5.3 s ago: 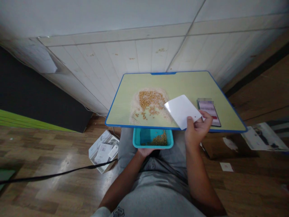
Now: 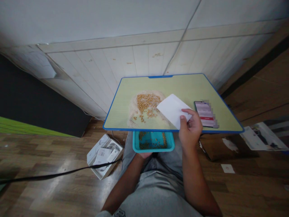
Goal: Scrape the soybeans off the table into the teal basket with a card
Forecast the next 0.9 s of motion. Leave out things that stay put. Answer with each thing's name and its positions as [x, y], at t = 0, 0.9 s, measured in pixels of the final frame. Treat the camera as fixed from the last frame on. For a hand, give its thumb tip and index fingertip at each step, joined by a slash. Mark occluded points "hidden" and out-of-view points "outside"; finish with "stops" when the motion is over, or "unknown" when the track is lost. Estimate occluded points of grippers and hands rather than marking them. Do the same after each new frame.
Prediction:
white card: [174, 111] [179, 116]
right hand: [179, 114]/[179, 112] [187, 120]/[183, 115]

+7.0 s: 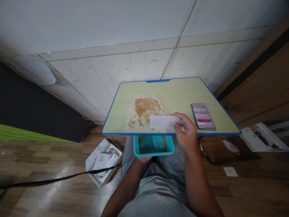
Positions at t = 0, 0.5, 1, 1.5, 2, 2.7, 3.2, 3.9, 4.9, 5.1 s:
white card: [164, 122] [163, 125] [167, 120] [164, 120] [163, 123] [160, 126] [163, 116] [157, 120] [156, 126] [156, 126]
right hand: [172, 121]/[169, 117] [171, 123]/[168, 120] [174, 121]/[173, 116] [171, 121]/[170, 116] [170, 123]/[168, 118] [167, 125]/[165, 121] [169, 117]/[168, 113] [163, 119]/[162, 115] [162, 123]/[161, 120] [162, 124]/[160, 120]

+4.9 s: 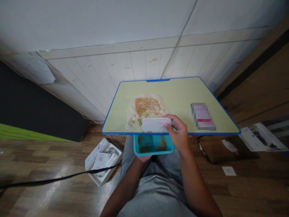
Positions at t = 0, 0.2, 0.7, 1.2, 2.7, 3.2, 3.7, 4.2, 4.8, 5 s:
white card: [156, 125] [156, 125] [157, 121] [153, 119] [154, 125] [154, 124] [151, 124] [148, 125] [145, 125] [142, 126]
teal plastic basket: [154, 145] [154, 145] [154, 145] [154, 144] [154, 145] [150, 143] [145, 142] stops
left hand: [140, 134]/[147, 127] [141, 134]/[148, 127] [141, 134]/[148, 126] [141, 133]/[149, 127] [141, 134]/[149, 127] [138, 133]/[147, 129] [131, 135]/[145, 129] stops
right hand: [163, 123]/[161, 119] [162, 124]/[161, 119] [163, 121]/[162, 117] [160, 119]/[157, 115] [161, 123]/[158, 119] [161, 123]/[159, 119] [158, 122]/[156, 119] [155, 123]/[152, 119] [151, 123]/[149, 120] [149, 123]/[145, 122]

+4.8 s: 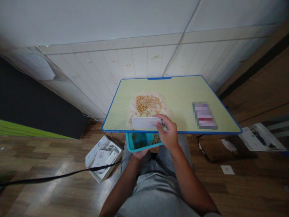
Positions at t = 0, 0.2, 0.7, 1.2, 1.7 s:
white card: [146, 124] [144, 124] [154, 118] [152, 123] [160, 115]
right hand: [153, 121]/[150, 118] [151, 122]/[147, 120] [160, 120]/[159, 114] [159, 125]/[158, 118] [166, 119]/[166, 113]

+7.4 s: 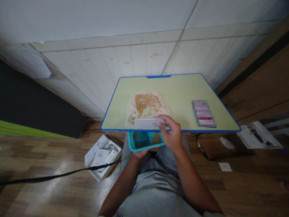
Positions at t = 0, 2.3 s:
white card: [149, 124] [158, 112]
right hand: [156, 122]/[153, 120] [164, 115]/[163, 110]

